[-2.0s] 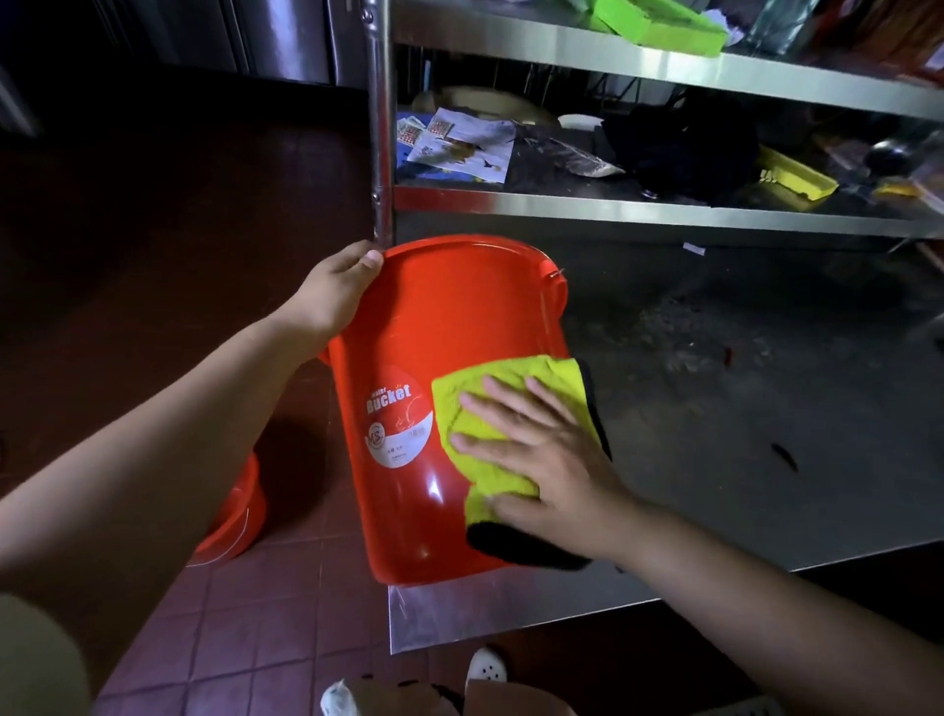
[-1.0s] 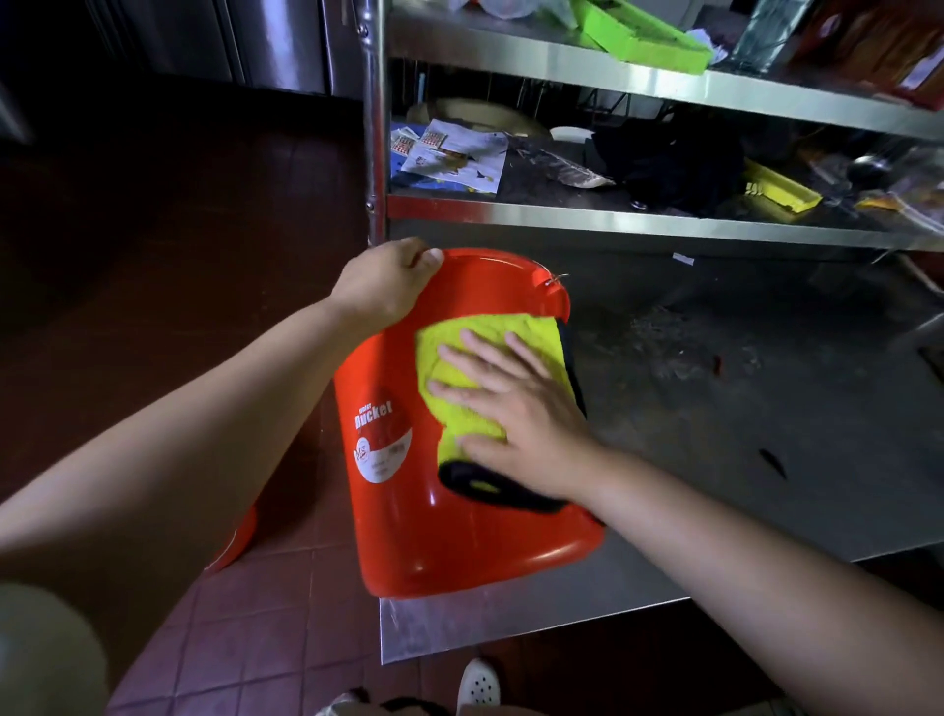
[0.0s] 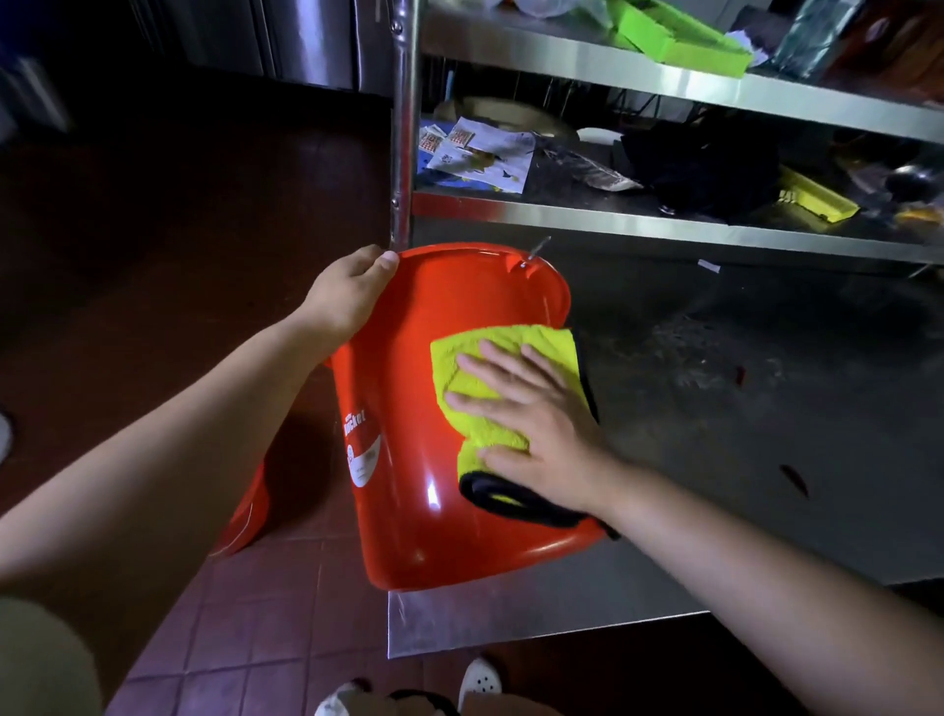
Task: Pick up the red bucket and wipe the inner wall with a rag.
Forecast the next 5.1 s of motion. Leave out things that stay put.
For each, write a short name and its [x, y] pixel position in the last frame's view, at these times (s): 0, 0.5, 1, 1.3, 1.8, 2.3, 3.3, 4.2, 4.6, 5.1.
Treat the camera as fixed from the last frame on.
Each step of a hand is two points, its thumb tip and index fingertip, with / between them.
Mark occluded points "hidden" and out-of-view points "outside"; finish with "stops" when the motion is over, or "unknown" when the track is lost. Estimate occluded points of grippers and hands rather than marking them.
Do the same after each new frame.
red plastic bucket: [460, 413] [459, 415] [469, 428] [470, 428] [484, 396] [474, 394] [458, 396] stops
yellow rag with black trim: [513, 421] [504, 368] [501, 376] [524, 486] [526, 312] [533, 460] [503, 428] [501, 402] [503, 421] [485, 326]
left hand: [393, 253]/[397, 271] [386, 253]/[386, 251] [444, 251]/[448, 257] [451, 254]/[445, 264] [445, 230]/[435, 226] [411, 246]/[420, 252] [453, 221]/[445, 225] [415, 227]/[412, 242] [410, 230]/[413, 232] [374, 242]/[371, 242]
right hand: [473, 444]/[446, 392] [468, 375]/[443, 337] [447, 390]/[425, 344] [497, 533]/[452, 481] [496, 312]/[474, 281] [502, 509]/[465, 458] [465, 480]/[431, 435] [469, 432]/[438, 384] [468, 450]/[437, 405] [441, 332]/[421, 291]

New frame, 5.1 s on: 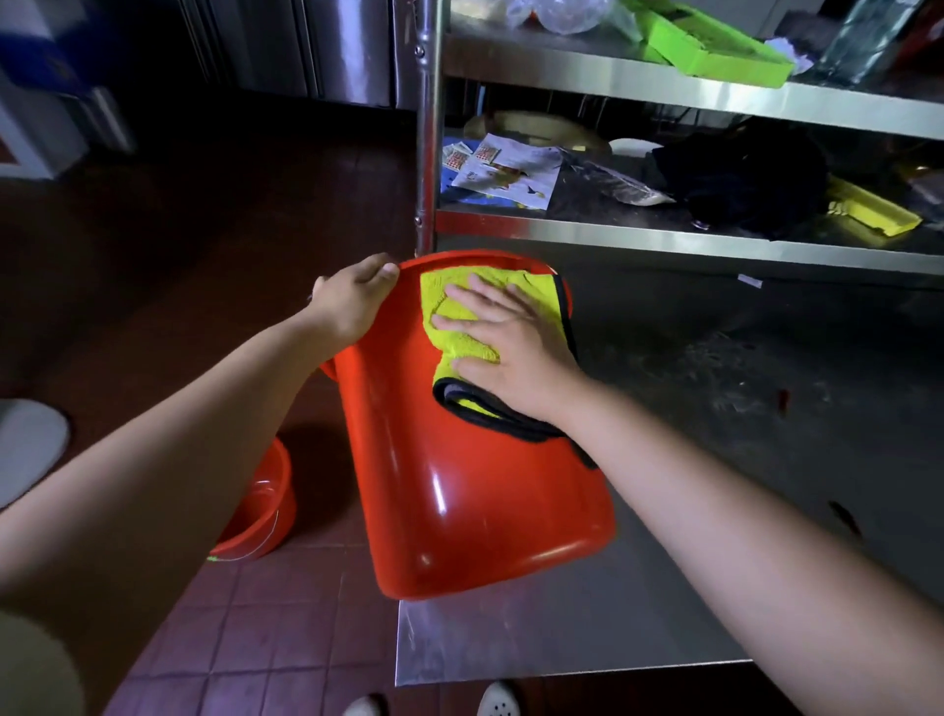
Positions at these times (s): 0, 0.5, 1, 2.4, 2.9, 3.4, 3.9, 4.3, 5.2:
red plastic bucket: [468, 422] [472, 425] [495, 421] [495, 436] [477, 433] [483, 431] [472, 433] [467, 430] [482, 425]
yellow rag with black trim: [499, 351] [517, 502] [534, 336] [552, 415] [534, 408] [535, 398] [543, 451] [502, 354] [519, 335]
left hand: [390, 265]/[388, 263] [461, 258]/[455, 275] [458, 252]/[454, 259] [500, 258]/[490, 268] [450, 258]/[451, 262] [417, 266]/[423, 289] [408, 268]/[414, 292] [361, 282]/[378, 302] [436, 262]/[433, 262]
right hand: [452, 357]/[433, 315] [470, 547]/[439, 488] [494, 330]/[476, 295] [507, 423]/[490, 370] [495, 413]/[478, 366] [497, 402]/[477, 352] [502, 452]/[483, 397] [457, 356]/[439, 310] [487, 330]/[465, 297]

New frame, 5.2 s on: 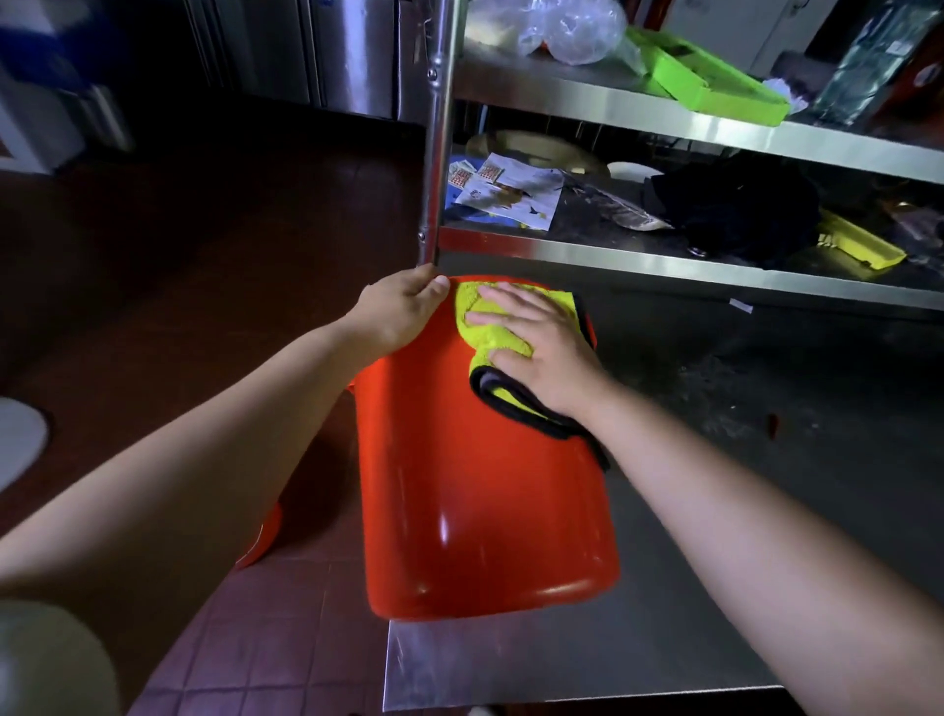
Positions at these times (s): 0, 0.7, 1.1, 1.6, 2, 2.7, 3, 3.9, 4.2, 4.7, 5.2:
red plastic bucket: [481, 444] [469, 440] [469, 434] [474, 463] [466, 457] [468, 436] [471, 433] [467, 435] [466, 424] [467, 436] [465, 437]
yellow rag with black trim: [522, 357] [526, 469] [505, 347] [520, 494] [518, 398] [523, 506] [515, 471] [534, 517] [516, 389] [513, 444] [514, 502]
left hand: [441, 281]/[438, 280] [421, 277]/[423, 302] [384, 283]/[398, 302] [482, 283]/[473, 289] [447, 281]/[443, 274] [435, 281]/[463, 260] [461, 264]/[469, 258] [430, 272]/[436, 290] [418, 265]/[424, 283] [399, 277]/[408, 297] [494, 262]/[496, 240]
right hand: [491, 351]/[471, 318] [494, 487]/[465, 441] [468, 339]/[451, 305] [487, 530]/[448, 473] [486, 401]/[468, 363] [484, 559]/[449, 502] [481, 514]/[449, 466] [503, 552]/[470, 497] [479, 388]/[462, 353] [474, 469]/[450, 420] [475, 542]/[446, 490]

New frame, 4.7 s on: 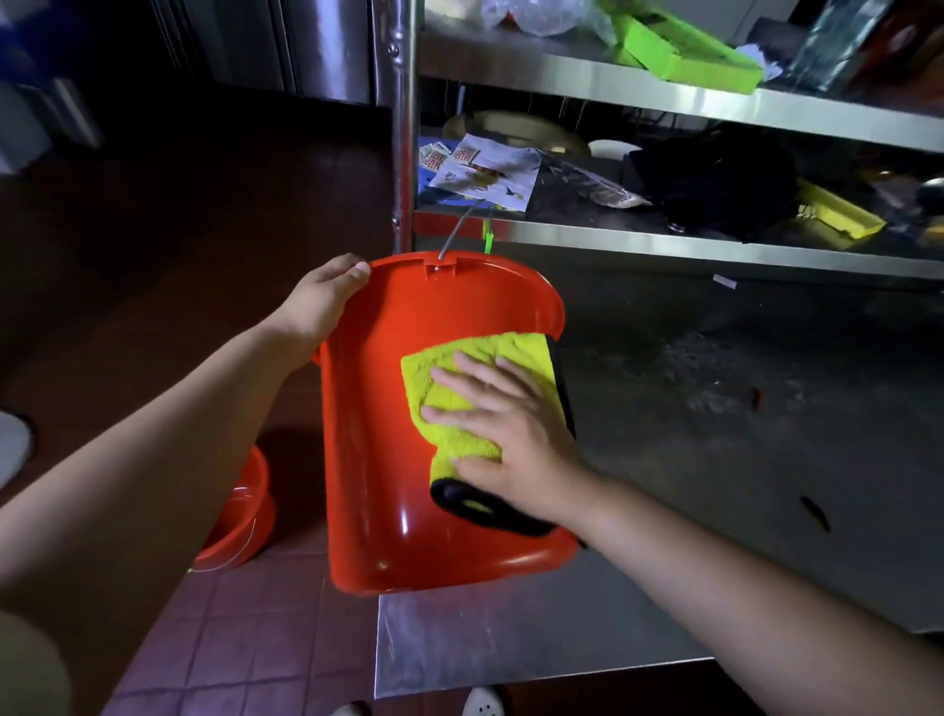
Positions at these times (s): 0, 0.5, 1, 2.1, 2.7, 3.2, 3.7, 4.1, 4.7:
red plastic bucket: [444, 422] [443, 423] [437, 416] [437, 435] [390, 447] [416, 442] [397, 466] [372, 477] [385, 480]
yellow rag with black trim: [487, 428] [489, 486] [490, 329] [485, 345] [468, 496] [473, 413] [417, 408] [374, 397] [418, 367]
left hand: [367, 264]/[376, 284] [462, 244]/[465, 221] [424, 239]/[428, 239] [395, 259]/[391, 263] [355, 258]/[335, 228] [355, 259]/[348, 288] [320, 289]/[334, 303] [279, 288]/[299, 318] [273, 342]/[250, 362]
right hand: [447, 455]/[422, 407] [449, 528]/[419, 477] [453, 322]/[442, 293] [451, 332]/[436, 297] [427, 510]/[399, 459] [440, 419]/[413, 378] [358, 447]/[339, 397] [321, 422]/[287, 379] [383, 341]/[379, 321]

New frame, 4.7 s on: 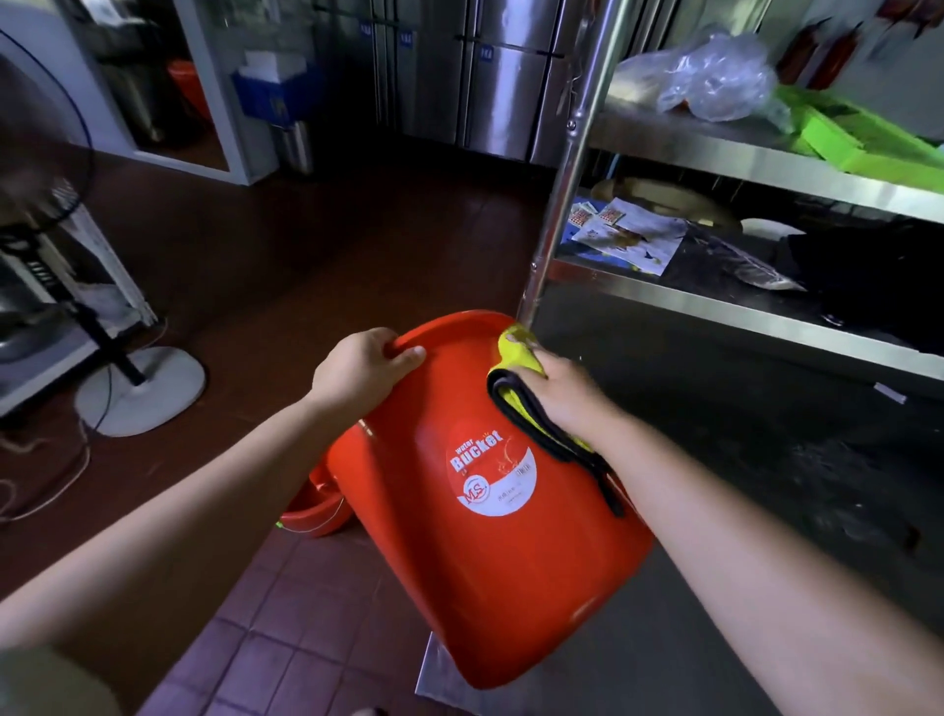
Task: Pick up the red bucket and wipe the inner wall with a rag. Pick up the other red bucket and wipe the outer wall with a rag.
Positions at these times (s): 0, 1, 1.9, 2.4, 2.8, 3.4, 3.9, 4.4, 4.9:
red plastic bucket: [479, 487] [514, 480] [232, 468] [103, 485] [170, 531] [197, 555] [214, 521] stops
red plastic bucket: [316, 502] [316, 502] [316, 502] [316, 502] [316, 502] [316, 502] [280, 449] [296, 443] [256, 353]
yellow rag with black trim: [531, 396] [598, 455] [430, 421] [313, 486] [315, 528] [320, 561] [337, 533] [353, 516] [356, 429]
left hand: [422, 344]/[399, 357] [454, 354]/[414, 362] [210, 423]/[193, 431] [161, 542]/[149, 532] [205, 579]/[206, 572] [239, 657]/[241, 632] [294, 523]/[289, 506] [296, 484]/[296, 490] [261, 408]/[261, 399]
right hand: [508, 365]/[506, 348] [570, 429]/[566, 383] [401, 392]/[403, 398] [300, 459]/[306, 457] [305, 507]/[310, 508] [306, 541]/[317, 536] [327, 514]/[335, 510] [348, 499]/[352, 500] [349, 404]/[367, 394]

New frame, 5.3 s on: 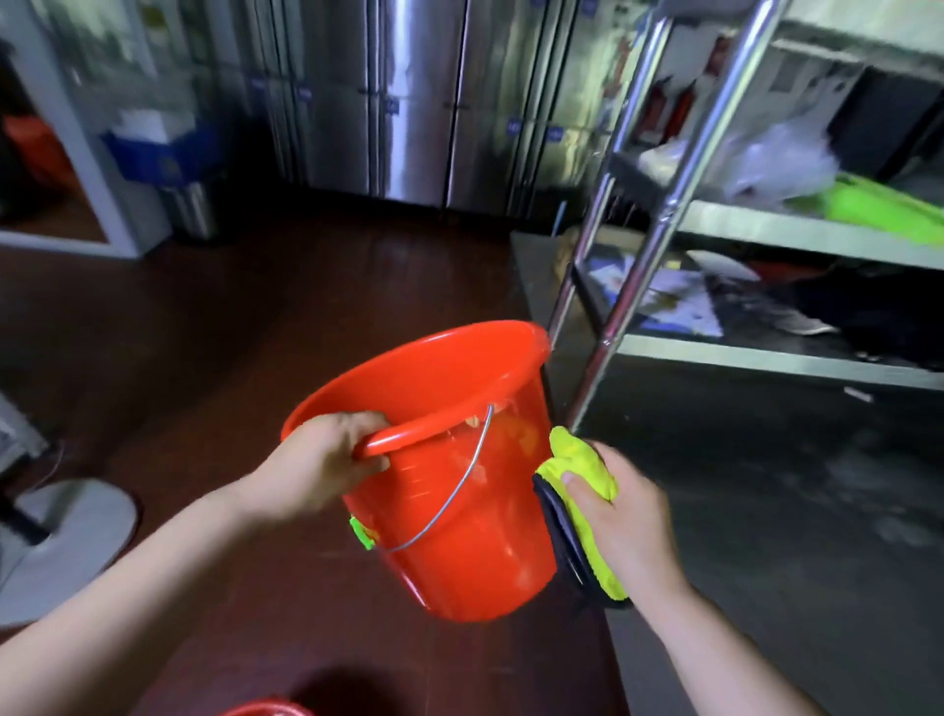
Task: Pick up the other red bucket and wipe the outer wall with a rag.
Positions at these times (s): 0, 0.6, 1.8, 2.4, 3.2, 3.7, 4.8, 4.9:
red plastic bucket: [440, 465] outside outside [848, 662] [819, 648] [810, 651] [849, 621] [847, 621]
yellow rag with black trim: [581, 514] outside outside outside [888, 568] outside outside outside
left hand: [381, 462]/[381, 460] [829, 525]/[811, 487] [847, 520]/[787, 502] [840, 469]/[787, 439] [747, 452]/[731, 444] [801, 454]/[764, 439] [805, 434]/[781, 442] [797, 429]/[780, 444]
right hand: [563, 477]/[571, 444] outside outside/[883, 653] outside/[885, 690] [821, 561]/[793, 507] outside outside outside

